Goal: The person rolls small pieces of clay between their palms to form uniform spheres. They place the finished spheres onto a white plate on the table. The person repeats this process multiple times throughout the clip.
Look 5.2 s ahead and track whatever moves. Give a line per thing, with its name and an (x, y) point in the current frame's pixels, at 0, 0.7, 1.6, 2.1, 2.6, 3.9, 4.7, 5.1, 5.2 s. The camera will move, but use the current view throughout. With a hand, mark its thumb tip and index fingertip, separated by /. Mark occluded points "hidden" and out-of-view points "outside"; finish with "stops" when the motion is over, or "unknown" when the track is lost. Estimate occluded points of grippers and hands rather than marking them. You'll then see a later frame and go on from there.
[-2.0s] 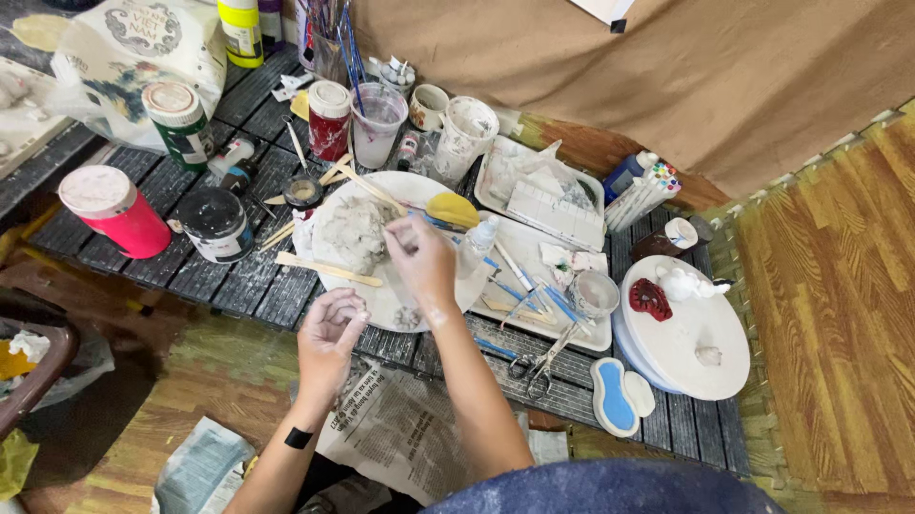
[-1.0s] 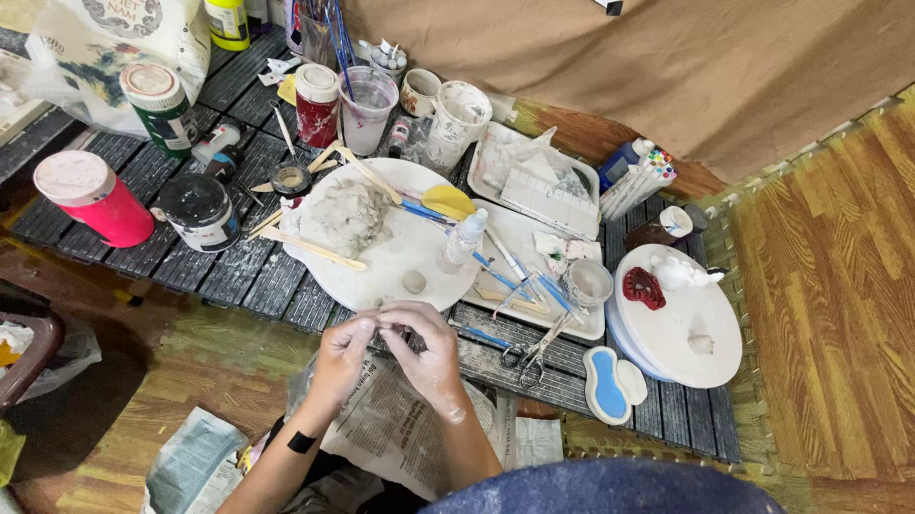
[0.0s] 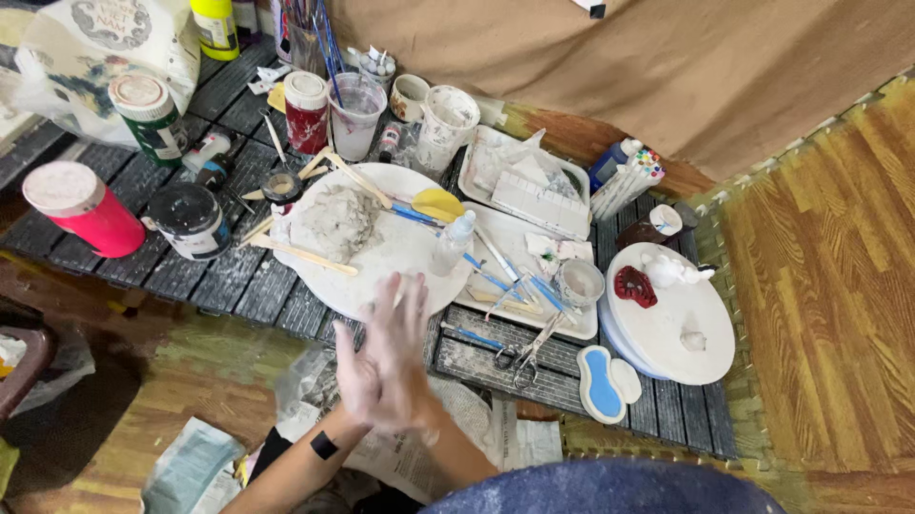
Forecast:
left hand: (348, 363)/(379, 286) (356, 293)/(417, 277) (393, 326)/(382, 295) (394, 330)/(384, 299) (396, 326)/(372, 288) (397, 319)/(389, 290) (398, 323)/(390, 291) (404, 328)/(404, 285) (402, 320)/(404, 290)
right hand: (346, 388)/(376, 304) (396, 356)/(397, 339) (394, 302)/(394, 294) (414, 313)/(403, 297) (419, 312)/(416, 292) (403, 324)/(425, 291) (407, 318)/(422, 285) (415, 316)/(425, 295) (414, 317)/(423, 295)

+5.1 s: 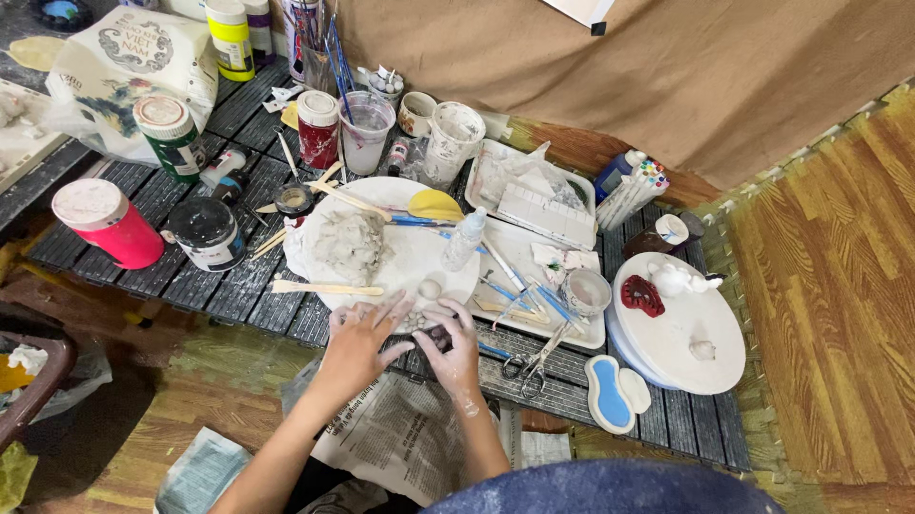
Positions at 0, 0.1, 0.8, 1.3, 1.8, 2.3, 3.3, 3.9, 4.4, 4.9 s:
small clear spray bottle: (463, 240) (463, 240) (463, 240) (463, 240) (463, 240) (463, 240) (463, 240) (463, 240) (463, 240) (495, 232)
left hand: (408, 346)/(408, 304) (405, 338)/(407, 308) (414, 348)/(408, 320) (414, 341)/(402, 310) (412, 340)/(406, 307) (401, 320)/(402, 307) (396, 316)/(408, 306) (391, 341)/(406, 314) (407, 345)/(395, 295) (408, 345)/(403, 304)
right hand: (418, 334)/(428, 313) (417, 335)/(427, 313) (416, 339)/(423, 314) (420, 338)/(424, 312) (416, 341)/(430, 305) (421, 341)/(438, 305) (424, 343)/(425, 312) (420, 345)/(422, 311) (426, 344)/(450, 302) (470, 231)/(497, 201)

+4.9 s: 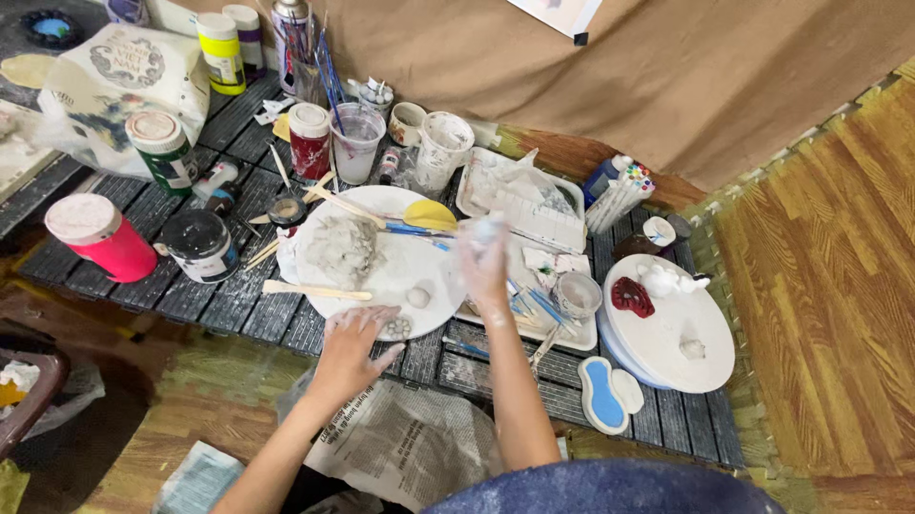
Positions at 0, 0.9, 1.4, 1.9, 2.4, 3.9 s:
small clear spray bottle: (483, 237) (423, 343) (427, 346) (488, 267) (451, 254) (455, 266)
smooth grey clay ball: (417, 297) (417, 297) (417, 297) (399, 303) (375, 310) (345, 356)
left hand: (399, 349)/(394, 309) (402, 348)/(387, 305) (401, 351)/(388, 306) (421, 315)/(423, 293) (363, 299)/(382, 288) (349, 370)/(352, 339)
right hand: (460, 237)/(485, 208) (424, 365)/(409, 319) (427, 363)/(413, 322) (464, 273)/(507, 234) (431, 263)/(469, 229) (339, 298)/(338, 287)

